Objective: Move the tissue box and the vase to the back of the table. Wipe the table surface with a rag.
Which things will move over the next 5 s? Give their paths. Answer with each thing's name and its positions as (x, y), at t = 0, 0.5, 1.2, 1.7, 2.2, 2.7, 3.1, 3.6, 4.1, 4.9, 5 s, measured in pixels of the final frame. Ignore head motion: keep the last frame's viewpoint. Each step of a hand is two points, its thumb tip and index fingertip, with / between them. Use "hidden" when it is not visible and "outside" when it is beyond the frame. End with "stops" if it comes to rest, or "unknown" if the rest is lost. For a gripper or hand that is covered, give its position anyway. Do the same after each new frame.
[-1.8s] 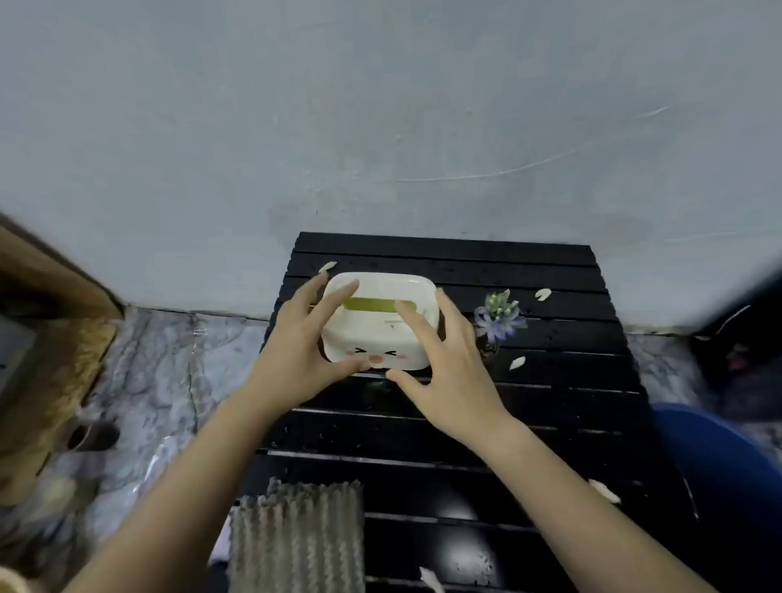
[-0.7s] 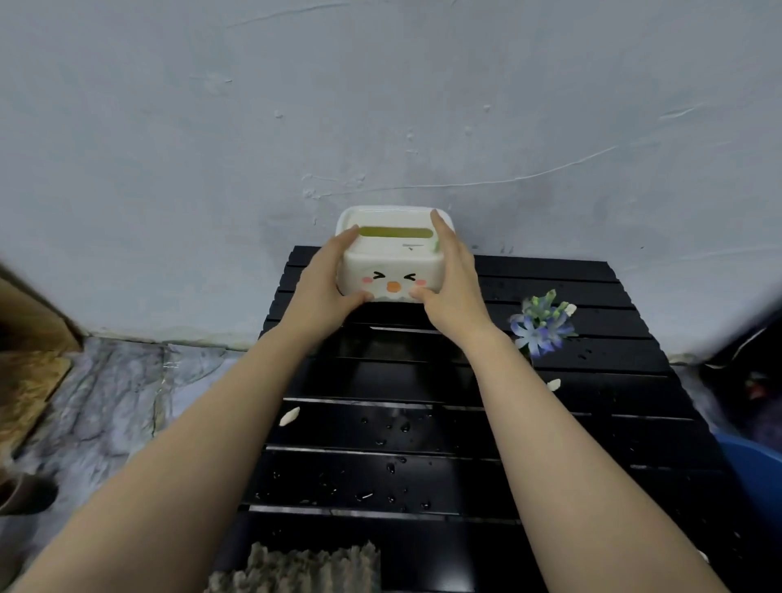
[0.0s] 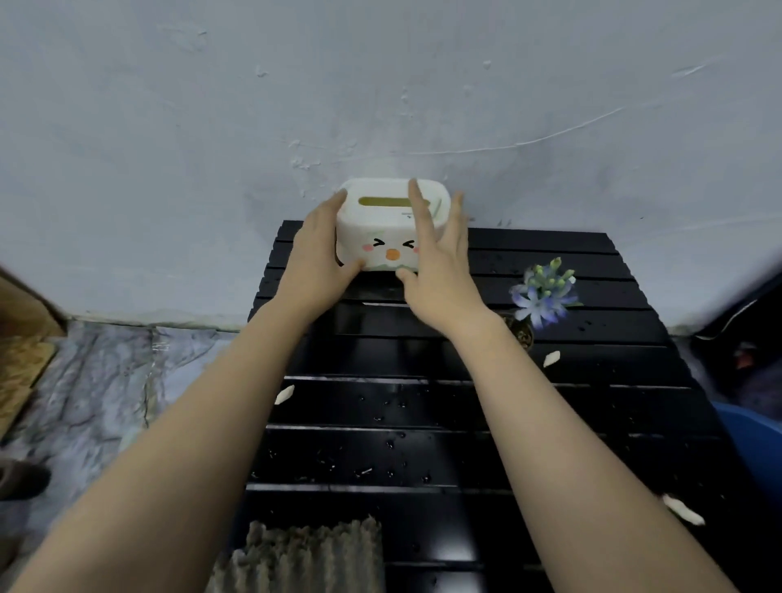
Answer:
small gray vase with blue flower: (534, 313) (534, 313) (522, 268) (492, 217) stops
gray-brown ribbed rag: (303, 560) (303, 560) (303, 560) (303, 560) (303, 560) (303, 560) outside (249, 493) (367, 407) (278, 341) (301, 328)
left hand: (363, 258)/(345, 199) (439, 377)/(434, 333) (445, 357)/(438, 329) (448, 335)/(440, 315) (445, 329)/(437, 306) (423, 456)/(413, 417) outside/(273, 543) (277, 469)/(215, 449) (416, 395)/(407, 381) (309, 333)/(275, 314) (333, 320)/(311, 312)
right hand: (408, 271)/(415, 180) (478, 404)/(483, 353) (498, 311)/(484, 272) (485, 263)/(464, 230) (474, 273)/(478, 237) (474, 495)/(463, 440) (472, 550)/(461, 472) (477, 549)/(465, 473) (477, 548)/(463, 473) (473, 545)/(464, 472) (473, 542)/(464, 470)

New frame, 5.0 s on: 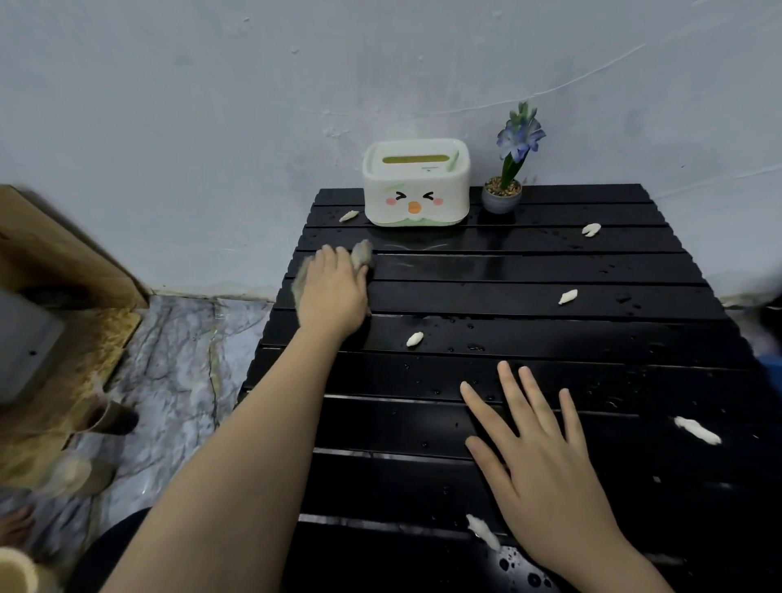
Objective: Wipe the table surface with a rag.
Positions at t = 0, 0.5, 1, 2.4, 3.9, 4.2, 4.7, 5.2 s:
gray-brown ribbed rag: (334, 279) (466, 263) (322, 288) (376, 293) (310, 337) (469, 348) (315, 368) (479, 389)
white paper scrap: (415, 339) (415, 339) (415, 339) (415, 339) (415, 339) (524, 403) (570, 412) (570, 412)
left hand: (359, 265)/(341, 261) (469, 254)/(470, 248) (341, 289)/(325, 260) (401, 296)/(382, 276) (329, 378)/(320, 335) (506, 390)/(501, 344) (338, 432)/(334, 376) (523, 458)/(523, 404)
right hand: (474, 437)/(470, 382) (474, 439)/(469, 385) (475, 438)/(469, 383) (539, 475)/(538, 404) (572, 501)/(575, 428) (584, 514)/(585, 439) (584, 524)/(590, 446) (610, 514)/(594, 453)

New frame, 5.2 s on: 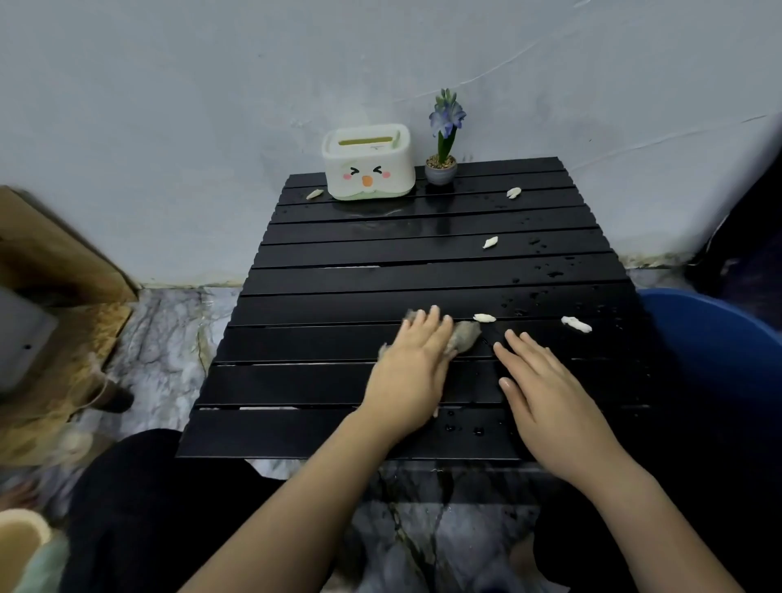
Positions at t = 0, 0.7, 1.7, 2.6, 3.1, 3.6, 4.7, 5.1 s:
gray-brown ribbed rag: (440, 342) (408, 400) (410, 303) (420, 234) (601, 269) (498, 227) (476, 336) (614, 332)
long white paper scrap: (424, 403) (438, 405) (590, 376) (590, 376) (590, 376) (590, 376) (590, 376) (653, 366)
left hand: (447, 351)/(448, 315) (410, 421)/(419, 371) (423, 313)/(406, 282) (432, 237)/(410, 219) (644, 267)/(633, 257) (507, 234)/(494, 215) (492, 366)/(481, 326) (628, 358)/(626, 317)
right hand: (504, 376)/(496, 340) (509, 374)/(497, 339) (642, 391)/(660, 352) (646, 379)/(660, 340) (649, 379)/(659, 339) (652, 379)/(662, 340) (677, 403)/(700, 366) (676, 402)/(700, 368)

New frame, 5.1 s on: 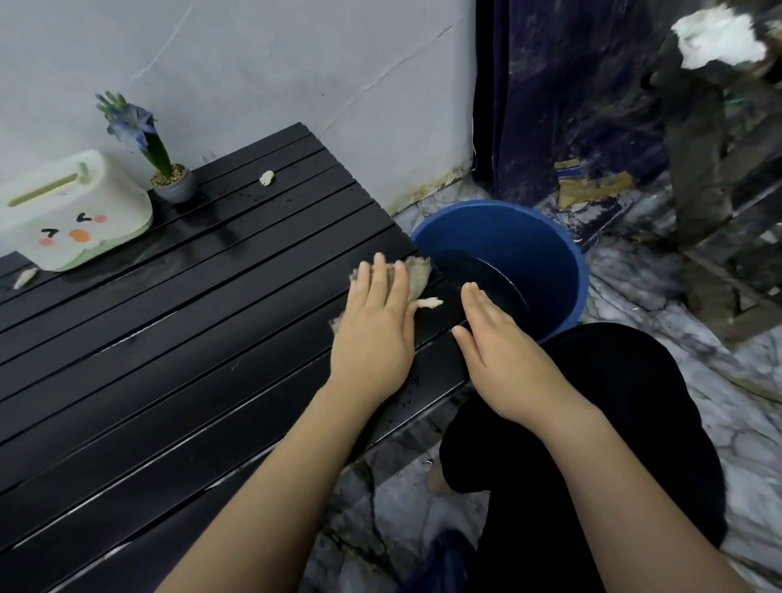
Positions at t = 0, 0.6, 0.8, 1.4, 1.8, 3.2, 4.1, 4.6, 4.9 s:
gray-brown ribbed rag: (391, 285) (400, 243) (324, 404) (425, 326) (456, 240) (470, 303) (360, 190) (368, 305) (436, 431)
long white paper scrap: (429, 302) (444, 290) (444, 290) (444, 290) (444, 290) hidden hidden hidden hidden
left hand: (409, 304)/(396, 265) (383, 258)/(390, 222) (314, 428)/(336, 377) (419, 335)/(436, 291) (443, 243)/(448, 213) (461, 304)/(480, 267) (351, 198)/(349, 180) (362, 335)/(369, 303) (411, 449)/(434, 409)
right hand: (455, 325)/(465, 282) (460, 325)/(466, 280) (465, 321)/(470, 279) (483, 318)/(470, 282) (487, 321)/(474, 289) (494, 362)/(480, 308) (449, 353)/(454, 278) (466, 332)/(439, 292) (465, 332)/(438, 294)

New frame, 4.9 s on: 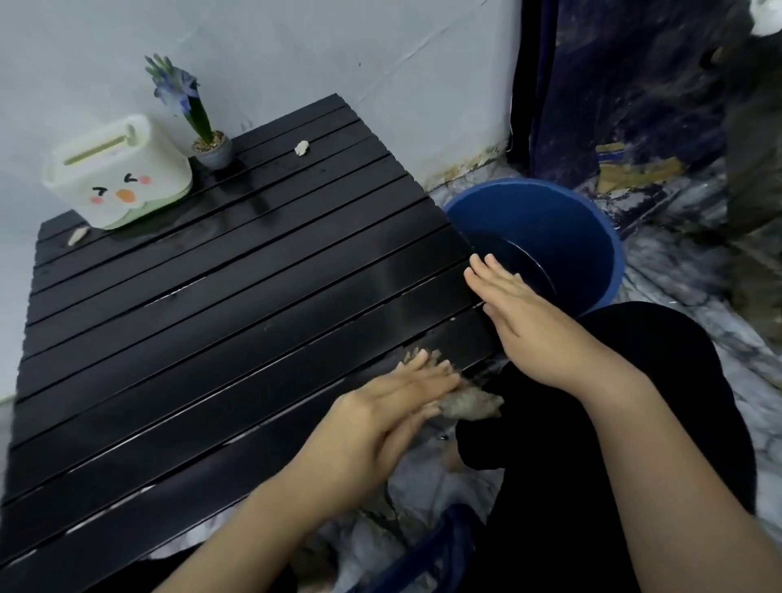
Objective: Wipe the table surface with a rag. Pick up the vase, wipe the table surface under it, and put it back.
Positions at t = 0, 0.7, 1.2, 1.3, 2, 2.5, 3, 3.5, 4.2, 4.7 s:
small gray vase with blue flower: (197, 117) (197, 117) (197, 117) (197, 117) (197, 117) (193, 114) (308, 18) (360, 48) (330, 12) (317, 10)
gray-brown ribbed rag: (456, 393) (157, 294) (126, 259) (174, 239) (200, 209) (201, 208) (274, 166) (276, 134) (298, 118) (264, 120)
left hand: (430, 409)/(455, 372) (152, 303)/(158, 282) (137, 261)/(123, 255) (186, 232)/(178, 218) (201, 220)/(193, 198) (200, 222)/(191, 198) (261, 167)/(264, 157) (274, 140)/(288, 116) (309, 114)/(317, 103) (268, 120)/(272, 107)
right hand: (490, 303)/(464, 265) (318, 293)/(309, 260) (286, 275)/(285, 242) (285, 274)/(283, 240) (214, 177)/(205, 155) (192, 157)/(189, 139) (290, 78)/(281, 49) (341, 102)/(332, 77) (322, 72)/(310, 49) (311, 72)/(299, 51)

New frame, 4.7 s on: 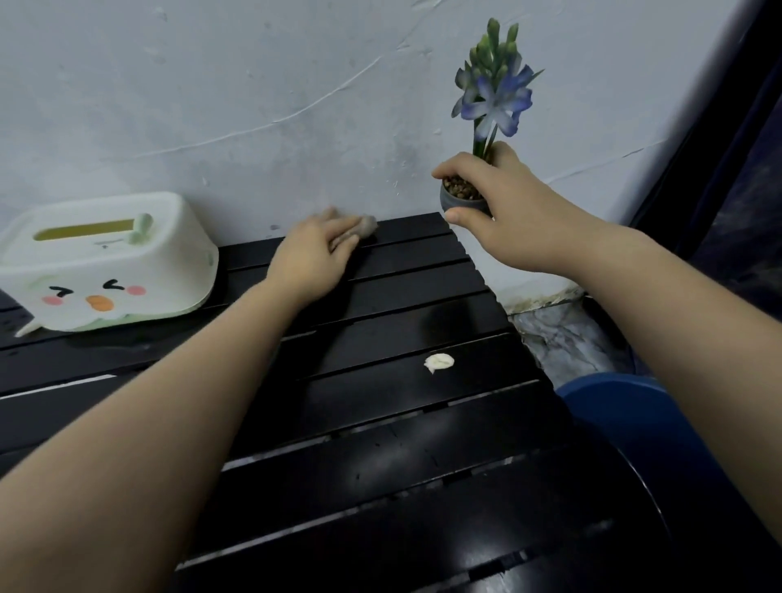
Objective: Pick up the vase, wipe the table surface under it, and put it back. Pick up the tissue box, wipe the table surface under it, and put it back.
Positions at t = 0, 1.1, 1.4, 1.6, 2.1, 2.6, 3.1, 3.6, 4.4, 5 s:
white tissue box with cartoon face: (104, 262) (104, 262) (104, 262) (104, 262) (104, 262) (80, 264) (21, 151) (49, 175) (86, 168) (78, 178)
small gray vase with blue flower: (481, 137) (377, 200) stops
gray-brown ribbed rag: (348, 232) (367, 338) (337, 327) (262, 310) (64, 427) outside (140, 355) (104, 273) (298, 290) (63, 293)
left hand: (355, 235)/(362, 218) (353, 354)/(375, 324) (315, 340)/(331, 307) (255, 322)/(263, 292) (69, 398)/(100, 369) outside/(11, 275) (124, 353)/(156, 332) (111, 274)/(129, 270) (296, 301)/(317, 278) (70, 302)/(85, 280)
right hand: (447, 209)/(436, 177) (355, 250)/(346, 224) (358, 258)/(345, 220) (342, 275)/(330, 239) (93, 291)/(111, 185) (80, 311)/(121, 216) (29, 206)/(85, 95) (56, 221)/(105, 120) (96, 209)/(142, 116) (84, 220)/(135, 126)

